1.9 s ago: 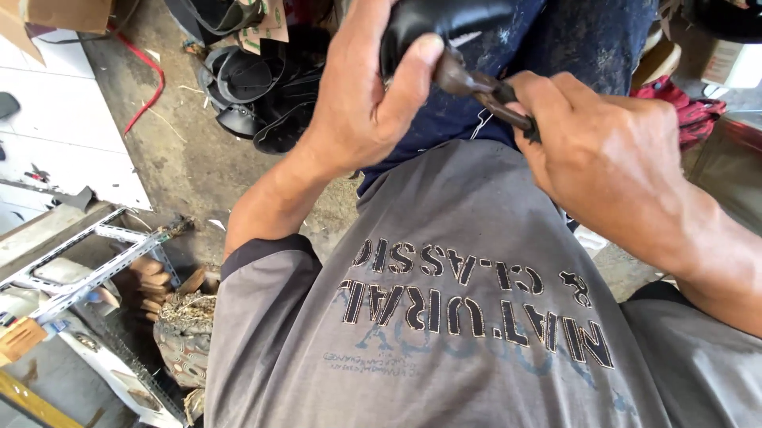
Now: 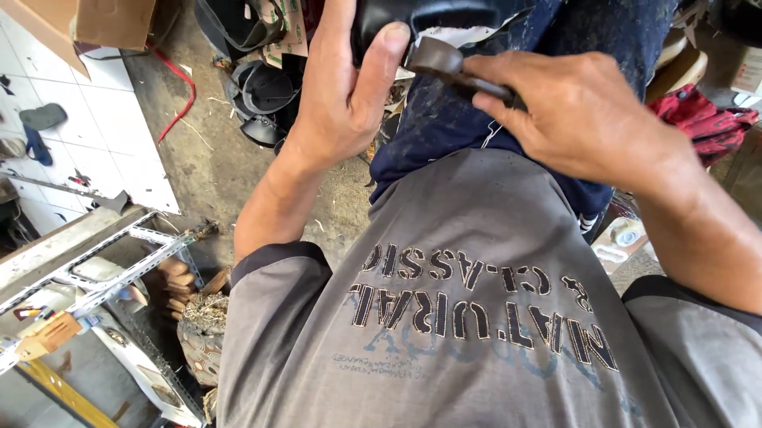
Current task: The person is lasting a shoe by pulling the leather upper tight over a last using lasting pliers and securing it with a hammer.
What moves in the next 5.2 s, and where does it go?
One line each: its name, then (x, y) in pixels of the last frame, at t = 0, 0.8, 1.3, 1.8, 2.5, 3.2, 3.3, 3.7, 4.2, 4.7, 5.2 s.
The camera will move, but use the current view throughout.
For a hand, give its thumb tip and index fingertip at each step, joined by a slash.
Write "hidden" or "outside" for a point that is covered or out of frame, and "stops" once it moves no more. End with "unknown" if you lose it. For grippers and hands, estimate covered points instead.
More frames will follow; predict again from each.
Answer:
black leather shoe on a last: (423, 17) (427, 34) (418, 33) (446, 42) (461, 51) (440, 55) (458, 57) (433, 66) (517, 53) (513, 48) (522, 50)
metal lasting pliers with dark grips: (462, 74) (448, 120) (527, 171) (545, 180) (545, 180) (545, 180) (545, 180) (545, 180) (545, 180) hidden hidden
rusty hammer with wooden handle: hidden hidden hidden hidden outside (678, 35) outside (671, 23) (623, 40) (567, 77) (559, 86)
left hand: (393, 26)/outside (397, 52)/(405, 7) (421, 42)/outside (466, 64)/outside (488, 75)/outside (477, 76)/outside (474, 76)/outside (459, 83)/outside (489, 35)/outside (507, 49)/outside (509, 48)/outside
right hand: (480, 100)/(467, 60) (466, 132)/(470, 111) (599, 168)/(560, 125) outside (668, 69)/(665, 37) (715, 28)/(661, 61) (668, 65)/(628, 83) (627, 61)/(612, 107) (572, 80)/(580, 58) (526, 101)/(560, 80) (541, 119)/(561, 99)

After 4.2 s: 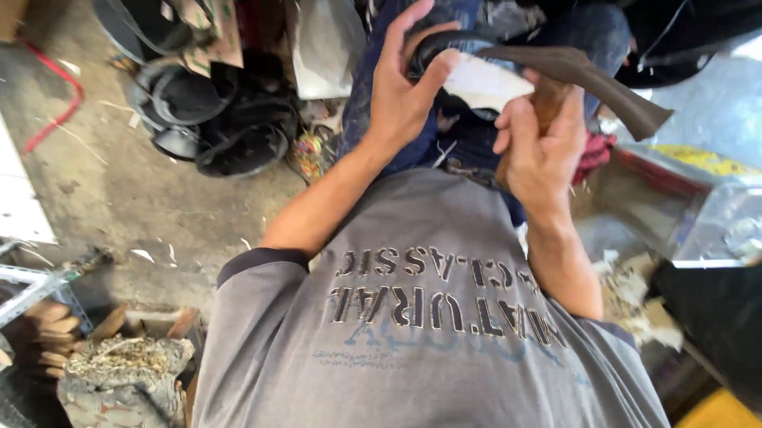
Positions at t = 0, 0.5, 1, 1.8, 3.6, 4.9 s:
black leather shoe on a last: (474, 71) (471, 67) (478, 69) (475, 68) (442, 62) (468, 119)
rusty hammer with wooden handle: (562, 67) (511, 91) (500, 101) (505, 93) (483, 60) (633, 90)
left hand: (451, 53)/(427, 4) (467, 67)/(433, 13) (468, 66)/(428, 12) (459, 65)/(422, 10) (452, 61)/(442, 23) (475, 137)/(493, 40)
right hand: (523, 97)/(530, 79) (485, 113)/(509, 96) (492, 130)/(505, 114) (479, 112)/(504, 87) (478, 84)/(492, 70) (601, 100)/(604, 86)

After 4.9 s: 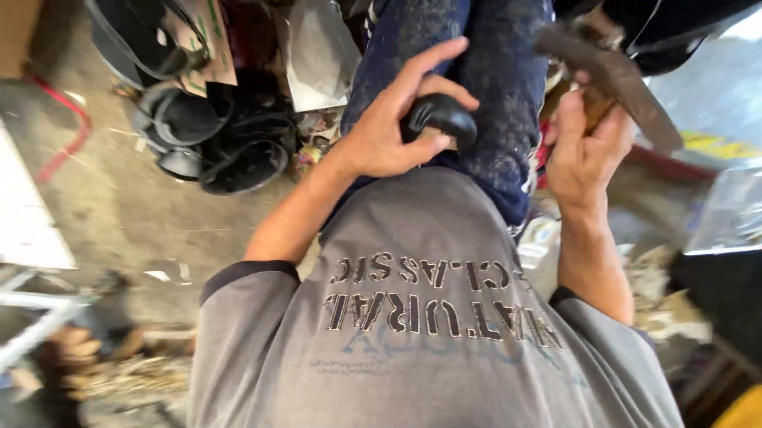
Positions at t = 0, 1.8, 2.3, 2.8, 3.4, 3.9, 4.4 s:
black leather shoe on a last: (442, 119) (439, 108) (315, 134) (394, 137) (406, 192) (414, 139) (385, 118)
rusty hammer with wooden handle: (610, 77) hidden outside outside outside outside hidden
left hand: (451, 137)/(457, 39) (440, 131)/(441, 77) (255, 92)/(289, 52) (402, 150)/(419, 73) (412, 214)/(447, 159) (409, 162)/(444, 92) (388, 116)/(375, 69)

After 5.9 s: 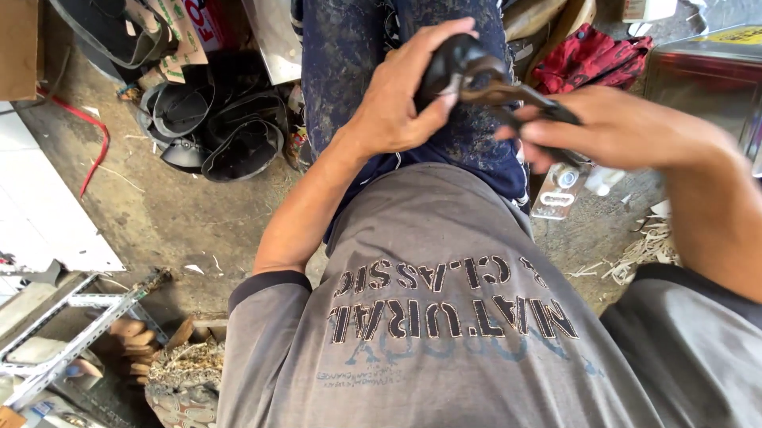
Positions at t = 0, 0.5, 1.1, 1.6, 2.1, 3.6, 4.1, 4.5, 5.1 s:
black leather shoe on a last: (452, 69) (394, 97) (403, 134) (403, 51) (375, 72) (408, 59) (337, 31) (368, 24) (410, 36)
metal lasting pliers with dark grips: (506, 95) (513, 158) (511, 122) (572, 126) (477, 64) (474, 118) (509, 123) (506, 120) (456, 100)
left hand: (452, 98)/(466, 27) (396, 144)/(410, 79) (417, 161)/(402, 123) (407, 76)/(388, 10) (344, 48)/(335, 56) (412, 93)/(413, 10) (368, 35)/(344, 20) (385, 46)/outside (411, 64)/(399, 7)
right hand: (532, 135)/(523, 149) (529, 190)/(532, 179) (515, 145)/(513, 159) (545, 159)/(506, 147) (459, 110)/(451, 90) (519, 174)/(475, 175) (500, 212)/(479, 141) (483, 149)/(468, 147) (471, 161)/(436, 120)

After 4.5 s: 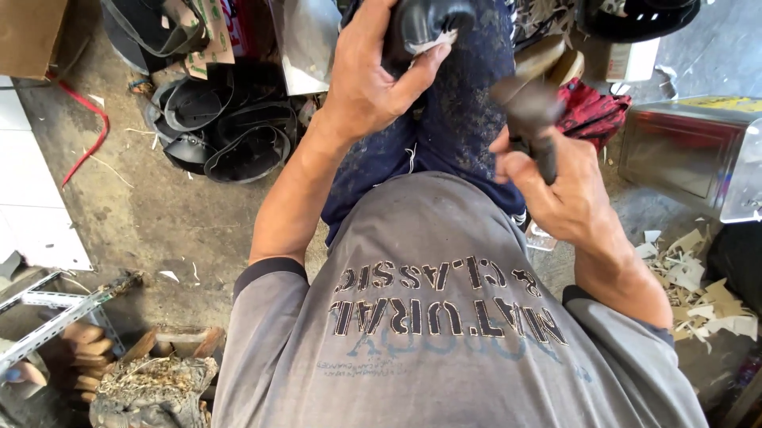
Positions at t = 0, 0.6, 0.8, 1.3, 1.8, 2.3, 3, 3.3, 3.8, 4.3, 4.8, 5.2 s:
black leather shoe on a last: (429, 26) (462, 43) (477, 63) (435, 42) (477, 62) (429, 38) (442, 43) (437, 46) (435, 51) (440, 58) (438, 45) (460, 68)
metal lasting pliers with dark grips: (536, 128) (498, 102) (507, 121) (469, 97) (500, 114) (469, 92) (477, 109) (480, 114) (466, 110) (488, 127) (466, 134) (490, 126)
left hand: (439, 48)/(422, 3) (456, 70)/(460, 14) (459, 86)/(483, 30) (432, 65)/(414, 38) (443, 69)/(477, 42) (426, 64)/(406, 48) (432, 72)/(441, 8) (427, 78)/(430, 15) (436, 59)/(438, 20) (439, 86)/(446, 18) (446, 68)/(424, 14) (445, 83)/(461, 34)
right hand: (513, 153)/(497, 152) (509, 155)/(474, 121) (535, 183)/(495, 174) (466, 129)/(462, 106) (507, 168)/(493, 144) (465, 129)/(458, 116) (474, 157)/(453, 134) (475, 137)/(466, 131) (471, 148)/(446, 134) (494, 168)/(502, 141) (468, 178)/(445, 153) (504, 194)/(460, 150)

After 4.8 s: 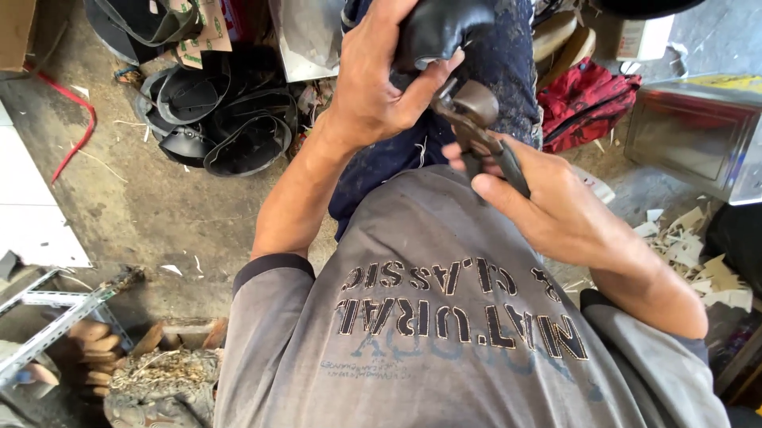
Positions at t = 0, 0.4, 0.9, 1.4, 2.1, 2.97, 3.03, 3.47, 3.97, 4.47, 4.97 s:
black leather shoe on a last: (443, 33) (467, 58) (476, 74) (452, 59) (460, 71) (458, 78) (455, 82) (440, 74) (392, 49) (388, 35) (402, 43)
metal lasting pliers with dark grips: (474, 128) (501, 121) (510, 137) (474, 120) (495, 134) (486, 146) (484, 148) (473, 144) (452, 107) (452, 66) (468, 83)
left hand: (452, 57)/outside (450, 74)/(469, 21) (438, 99)/(480, 43) (432, 71)/(449, 37) (427, 89)/(449, 39) (437, 86)/(456, 44) (440, 104)/(455, 42) (433, 105)/(444, 49) (363, 43)/(362, 45) (371, 41)/(368, 53) (402, 45)/(388, 58)
right hand: (478, 176)/(451, 148) (518, 195)/(468, 147) (511, 184)/(499, 208) (470, 149)/(452, 135) (499, 174)/(473, 167) (485, 163)/(494, 146) (484, 161)/(493, 142) (474, 156)/(476, 137) (461, 132)/(459, 110) (471, 96)/(464, 73) (500, 92)/(489, 71)

